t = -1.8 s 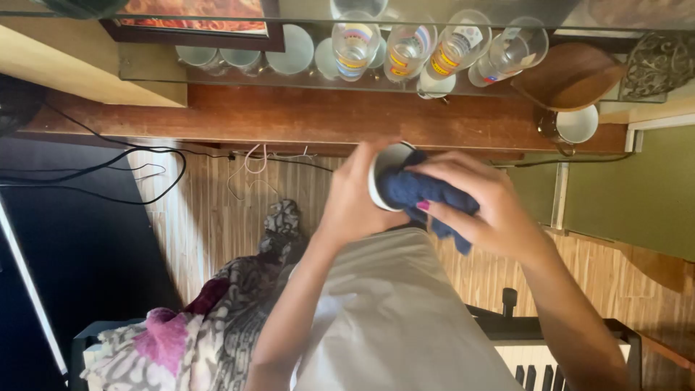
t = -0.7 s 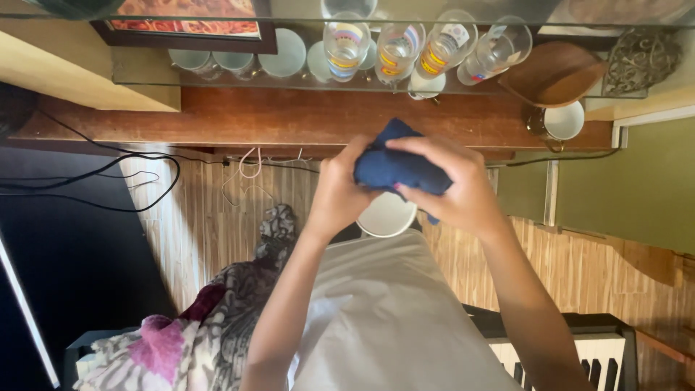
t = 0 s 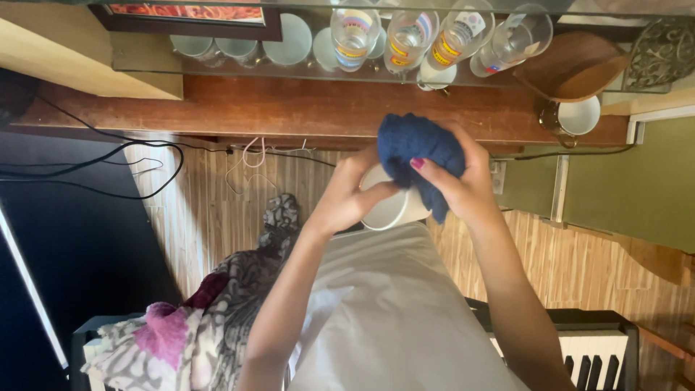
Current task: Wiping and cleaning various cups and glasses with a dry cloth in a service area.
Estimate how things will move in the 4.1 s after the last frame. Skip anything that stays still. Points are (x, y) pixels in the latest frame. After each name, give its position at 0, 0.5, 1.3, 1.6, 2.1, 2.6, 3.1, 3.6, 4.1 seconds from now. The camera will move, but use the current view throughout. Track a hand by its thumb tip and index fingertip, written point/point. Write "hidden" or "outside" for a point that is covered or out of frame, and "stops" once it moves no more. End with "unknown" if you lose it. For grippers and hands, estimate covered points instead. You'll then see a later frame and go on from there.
dark blue cloth: (420, 152) (422, 141) (421, 156) (412, 165) (418, 164) (420, 156) (410, 162) (442, 153) (448, 147)
tall white mug: (391, 200) (383, 188) (379, 182) (382, 207) (382, 186) (402, 193) (378, 151) (397, 172) (407, 172)
left hand: (397, 189)/(401, 163) (399, 175)/(383, 164) (387, 166)/(387, 162) (394, 173)/(400, 185) (384, 156)/(384, 170) (409, 183)/(402, 170) (368, 142)/(376, 153) (388, 160)/(376, 170) (398, 157)/(379, 145)
right hand: (416, 165)/(425, 128) (425, 147)/(433, 112) (415, 178)/(429, 144) (400, 181)/(415, 141) (404, 179)/(419, 140) (411, 184)/(407, 143) (393, 185)/(411, 159) (419, 170)/(459, 140) (423, 160)/(457, 124)

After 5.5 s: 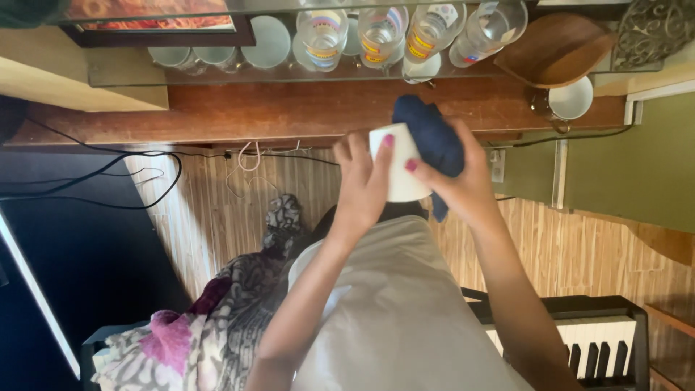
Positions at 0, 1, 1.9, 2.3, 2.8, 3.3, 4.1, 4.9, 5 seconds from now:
dark blue cloth: (432, 139) (413, 136) (440, 157) (519, 119) (566, 108) (529, 107) (543, 115) (529, 120) (528, 121)
tall white mug: (399, 163) (375, 184) (395, 176) (472, 143) (496, 129) hidden hidden hidden hidden
left hand: (387, 148)/(370, 135) (379, 168)/(378, 146) (390, 134)/(383, 134) (477, 120)/(468, 120) (481, 126)/(465, 133) (464, 109)/(455, 114) (491, 105)/(462, 81) (467, 105)/(474, 94) (462, 106)/(470, 98)
right hand: (411, 167)/(430, 128) (397, 158)/(415, 124) (435, 187)/(437, 142) (503, 129)/(530, 103) (544, 115)/(573, 91) (521, 125)/(542, 90) (539, 123)/(556, 100) (520, 119)/(552, 73) (519, 119)/(551, 70)

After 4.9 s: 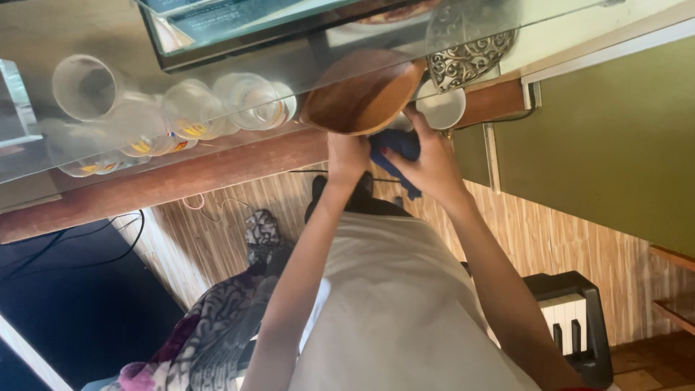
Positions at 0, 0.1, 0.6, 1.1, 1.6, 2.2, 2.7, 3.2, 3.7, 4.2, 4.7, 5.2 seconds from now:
dark blue cloth: (395, 152) (395, 152) (400, 156) (404, 153) (383, 156) (298, 156) (289, 157) (290, 161) (280, 214) (259, 232) (257, 242) (242, 252)
tall white mug: hidden hidden (406, 117) (393, 123) (379, 129) stops
small white cup with emblem and gold handle: (285, 113) (285, 113) (285, 113) (285, 113) (285, 113) (285, 113) (285, 113) (286, 135) (287, 165) (262, 201) (264, 213) (267, 226)
left hand: (360, 131)/(364, 118) (361, 130)/(367, 120) (384, 128)/(385, 120) (383, 124)/(383, 116) (362, 133)/(355, 129) (285, 155)/(274, 147) (283, 154)/(268, 143) (276, 164)/(268, 152) (278, 180)/(280, 163) (239, 205)/(242, 184) (229, 217)/(258, 206) (221, 200)/(264, 212)
right hand: (387, 152)/(405, 102) (386, 153)/(405, 98) (388, 160)/(418, 96) (390, 155)/(406, 111) (368, 161)/(372, 126) (296, 167)/(290, 119) (280, 158)/(282, 123) (282, 167)/(288, 150) (277, 222)/(265, 194) (264, 237)/(249, 210) (267, 246)/(249, 237) (248, 270)/(217, 244)

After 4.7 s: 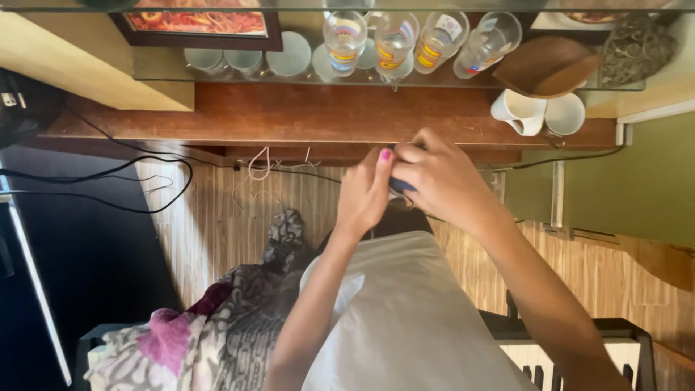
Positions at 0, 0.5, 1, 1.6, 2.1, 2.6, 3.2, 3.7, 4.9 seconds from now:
dark blue cloth: (401, 181) (418, 172) (413, 178) (416, 172) (398, 180) (401, 166) (395, 144) (401, 176) (387, 169)
small white cup with emblem and gold handle: (383, 168) (387, 180) (396, 193) (387, 191) (383, 191) (382, 169) (378, 173) (375, 175) (371, 181)
left hand: (385, 150)/(391, 156) (372, 137)/(384, 168) (381, 150)/(383, 177) (378, 149)/(381, 173) (369, 156)/(386, 167) (367, 133)/(376, 168) (369, 121)/(376, 153) (373, 113)/(407, 167) (361, 122)/(385, 141)
right hand: (405, 189)/(397, 174) (412, 194)/(399, 158) (399, 187)/(403, 165) (403, 193)/(406, 144) (384, 178)/(386, 165) (402, 184)/(387, 148) (384, 154)/(391, 126) (401, 188)/(375, 164) (382, 179)/(380, 152)

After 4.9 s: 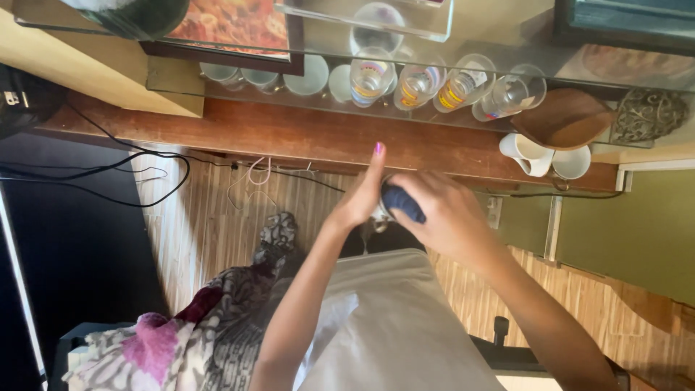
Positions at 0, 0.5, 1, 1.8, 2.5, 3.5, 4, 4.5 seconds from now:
dark blue cloth: (402, 202) (434, 186) (431, 199) (453, 205) (435, 204) (477, 197) (489, 189) (500, 177)
small white cup with emblem and gold handle: (382, 209) (385, 185) (390, 192) (420, 194) (400, 192) (428, 185) (462, 178) (476, 160)
left hand: (377, 149)/(396, 166) (388, 171)/(399, 168) (380, 177)/(388, 167) (408, 168)/(397, 163) (364, 161)/(386, 190) (413, 153)/(397, 178) (454, 143)/(441, 170) (471, 148)/(454, 168)
right hand: (395, 211)/(396, 185) (449, 178)/(458, 168) (436, 221)/(428, 159) (425, 213)/(451, 168) (423, 205)/(427, 196) (451, 199)/(468, 173) (483, 203)/(497, 169) (489, 187)/(506, 159)

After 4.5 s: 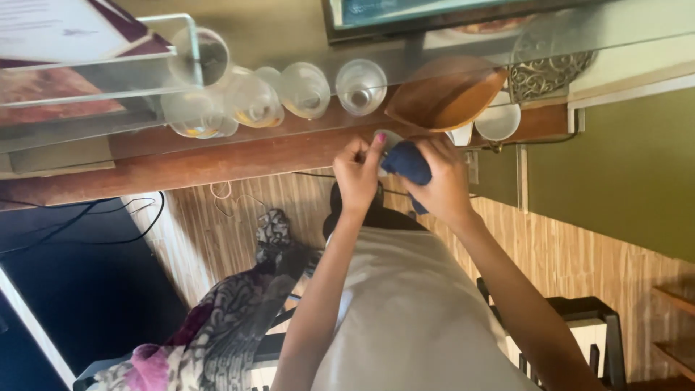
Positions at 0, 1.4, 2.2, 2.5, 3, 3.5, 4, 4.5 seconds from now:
dark blue cloth: (408, 164) (404, 155) (398, 153) (356, 164) (312, 161) (315, 161) (322, 160) (316, 165)
small white cup with emblem and gold handle: (386, 150) (384, 121) stops
small white cup with gold handle: hidden hidden hidden hidden (286, 109) (286, 109) (298, 123) (304, 131)
left hand: (380, 137)/(369, 161) (389, 131)/(372, 126) (370, 140)/(370, 135) (336, 148)/(341, 142) (288, 150)/(285, 138) (290, 145)/(284, 137) (300, 142)/(300, 142) (305, 142)/(306, 156)
right hand: (403, 176)/(408, 145) (404, 167)/(406, 132) (399, 165)/(398, 131) (352, 179)/(350, 141) (309, 171)/(286, 126) (309, 173)/(296, 139) (315, 172)/(304, 123) (312, 178)/(299, 143)

